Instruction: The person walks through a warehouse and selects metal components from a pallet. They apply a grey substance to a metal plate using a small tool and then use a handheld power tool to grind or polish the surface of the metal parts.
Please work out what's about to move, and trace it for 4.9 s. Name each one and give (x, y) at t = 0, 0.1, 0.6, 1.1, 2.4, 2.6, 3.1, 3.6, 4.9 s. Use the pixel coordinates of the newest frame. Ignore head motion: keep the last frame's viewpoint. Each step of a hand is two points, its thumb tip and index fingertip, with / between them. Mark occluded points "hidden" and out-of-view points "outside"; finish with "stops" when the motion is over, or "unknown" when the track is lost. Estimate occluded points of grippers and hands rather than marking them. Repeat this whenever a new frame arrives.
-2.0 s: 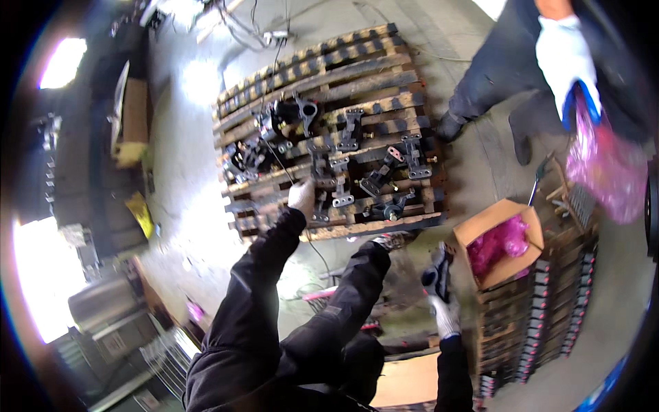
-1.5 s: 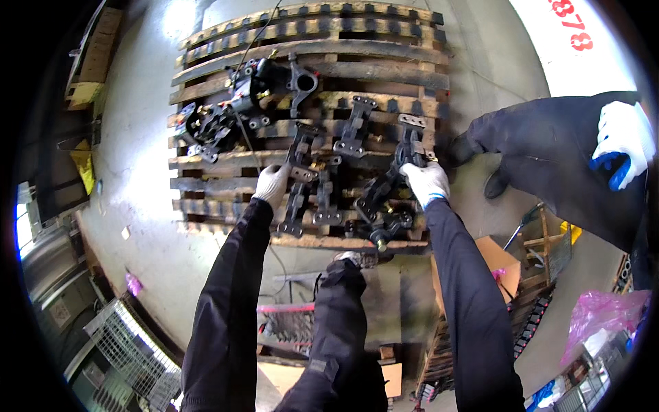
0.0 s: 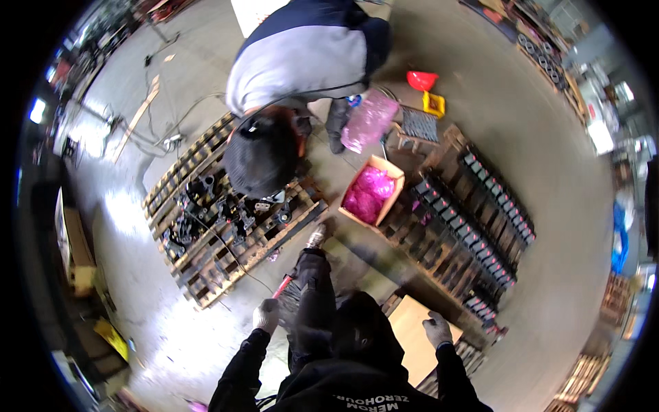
black metal mount with red mark: (473, 300) (473, 300) (473, 300) (473, 300) (473, 300) (468, 295) (467, 291) (451, 317) (407, 314)
left hand: (275, 304)/(275, 302) (266, 309)/(266, 307) (291, 257)/(292, 252) (321, 231)/(323, 228) (459, 291)/(464, 280) (460, 290)/(462, 278) (457, 286)/(455, 280) (435, 308)/(433, 299) (434, 297)/(431, 293)
right hand: (424, 321)/(429, 313) (412, 325)/(421, 316) (401, 328)/(410, 327) (372, 349)/(376, 352) (420, 334)/(417, 334) (412, 329)/(408, 330) (404, 329)/(399, 330) (425, 312)/(428, 325) (385, 305)/(387, 297)

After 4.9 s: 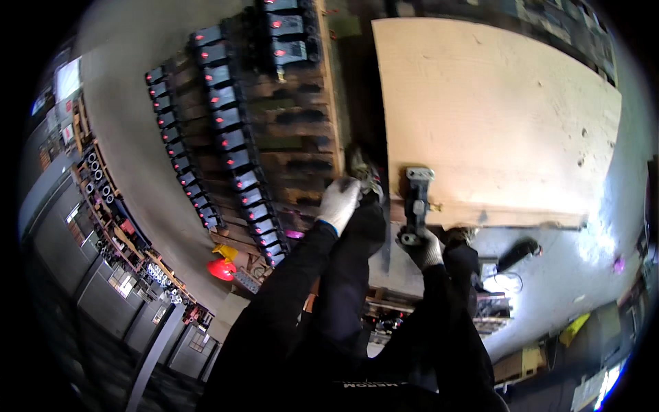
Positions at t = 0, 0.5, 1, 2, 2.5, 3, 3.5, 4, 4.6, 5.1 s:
black metal mount with red mark: (283, 51) (283, 51) (288, 61) (430, 272) (476, 236) (469, 220) (447, 213) (442, 209) (443, 204) (442, 197)
left hand: (357, 181)/(357, 184) (304, 87)/(277, 87) (296, 83)/(300, 87) (452, 286)/(438, 286) (528, 259)/(516, 258) (407, 223)/(405, 226) (427, 230)/(431, 227) (433, 229)/(432, 226) (433, 230)/(431, 224) (443, 255)/(439, 249)
right hand: (420, 232)/(410, 225) (449, 221)/(468, 214) (429, 203)/(449, 184) (468, 269)/(473, 234) (516, 260)/(508, 246) (466, 242)/(472, 223) (457, 224)/(449, 223) (452, 223)/(447, 221) (450, 215)/(445, 213) (484, 219)/(499, 207)

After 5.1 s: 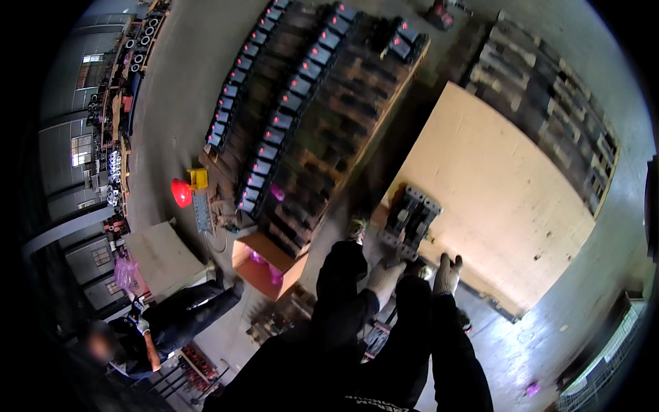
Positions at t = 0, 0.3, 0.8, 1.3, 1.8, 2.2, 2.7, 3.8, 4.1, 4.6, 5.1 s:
black metal mount with red mark: (397, 44) (397, 44) (397, 44) (388, 48) (401, 100) (457, 180) (482, 279) (477, 352) (456, 368) (436, 335) (485, 313)
left hand: (402, 262)/(399, 259) (384, 185)/(376, 183) (385, 67)/(371, 64) (385, 69)/(378, 72) (380, 134)/(378, 134) (413, 203)/(408, 194) (431, 269)/(428, 255) (433, 328)/(432, 320) (418, 344)/(413, 332) (404, 317)/(401, 308) (464, 297)/(460, 292)
right hand: (445, 254)/(458, 256) (451, 235)/(464, 229) (422, 196)/(437, 192) (405, 181)/(420, 178) (417, 149)/(431, 153) (444, 211)/(447, 216) (452, 286)/(467, 288) (443, 352)/(464, 347) (424, 366)/(443, 360) (404, 379)/(411, 368) (408, 381)/(410, 377)

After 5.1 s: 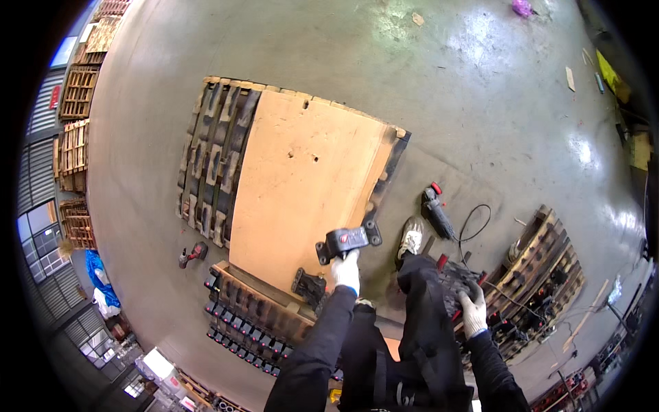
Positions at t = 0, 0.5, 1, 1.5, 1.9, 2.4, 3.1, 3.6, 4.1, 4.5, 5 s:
black metal mount with red mark: (348, 241) (381, 140) (383, 149) stops
left hand: (353, 250)/(350, 253) (379, 154)/(376, 158) (370, 227)/(361, 223) (343, 206)/(342, 196) (446, 119)/(439, 115) (553, 126)/(540, 120) (621, 125)/(612, 123) unknown
right hand: (463, 294)/(470, 281) (482, 308)/(486, 302) (468, 329)/(475, 322) (456, 349)/(461, 348) (498, 298)/(495, 300) (588, 264)/(585, 267) (599, 282)/(594, 282) (617, 277)/(612, 278) (640, 245)/(636, 246) unknown

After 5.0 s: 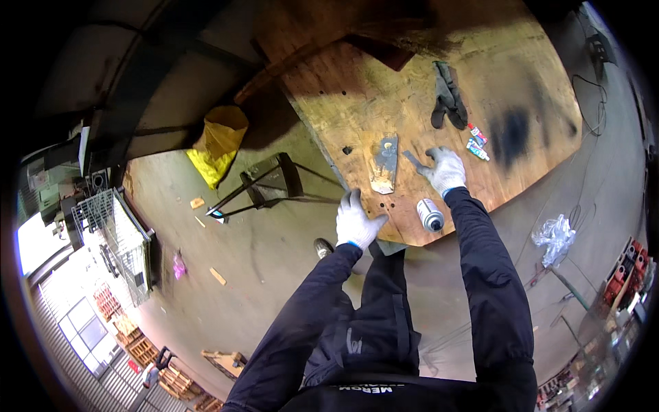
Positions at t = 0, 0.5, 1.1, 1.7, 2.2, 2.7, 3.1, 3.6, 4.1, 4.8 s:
small board with grey putty: (382, 162) (384, 157) (371, 177) (306, 363) outside outside outside (236, 411) outside (231, 398)
thin metal scraper blade: (414, 161) (454, 180) (483, 205) hidden hidden (231, 322) (213, 350) (212, 339) (208, 370) (231, 376)
left hand: (382, 218)/(353, 192) (393, 184)/(360, 165) (379, 200)/(361, 182) (329, 362)/(323, 337) (286, 408)/(279, 395) (268, 409)/(268, 404) (260, 407)/(260, 403) (244, 406)/(244, 403) (236, 410)/(237, 409) (237, 397)/(238, 394)
right hand: (419, 170)/(429, 156) (458, 187)/(481, 177) (483, 205)/(488, 214) (451, 236)/(462, 233) (314, 304)/(329, 287) (231, 316)/(236, 312) (213, 345)/(214, 343) (212, 334)/(213, 333) (208, 367)/(209, 364) (234, 372)/(235, 371)

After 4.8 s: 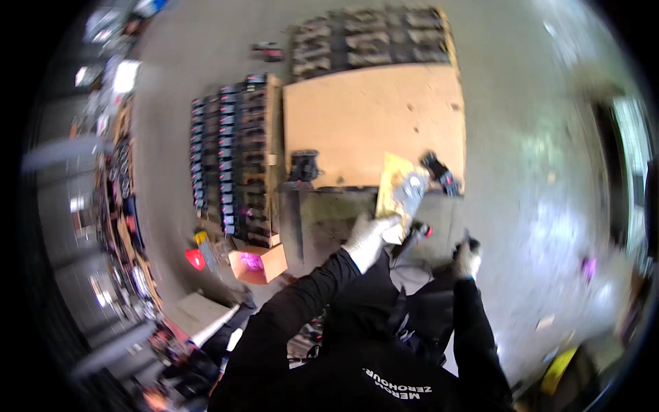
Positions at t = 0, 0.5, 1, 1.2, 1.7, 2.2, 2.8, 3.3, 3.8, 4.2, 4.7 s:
small board with grey putty: (402, 194) (406, 167) (440, 167) (440, 175) (441, 187) (442, 182) (448, 195) (444, 192) (447, 202) stops
thin metal scraper blade: (466, 236) (394, 257) (454, 221) (456, 223) (485, 255) (477, 229) (463, 226) (464, 225) (468, 223) (467, 225) (468, 220)
left hand: (397, 221)/(396, 208) (405, 182)/(404, 171) (434, 179)/(436, 166) (433, 187)/(438, 173) (431, 197)/(437, 186) (426, 192)/(434, 180) (432, 208)/(438, 196) (429, 205)/(435, 194) (431, 212)/(438, 200) stops
right hand: (466, 240)/(465, 240) (396, 260)/(397, 260) (451, 223)/(452, 221) (453, 227)/(454, 224) (479, 259)/(485, 255) (468, 232)/(479, 229) (461, 235)/(467, 232) (464, 235)/(469, 232) (463, 234)/(471, 230) stops

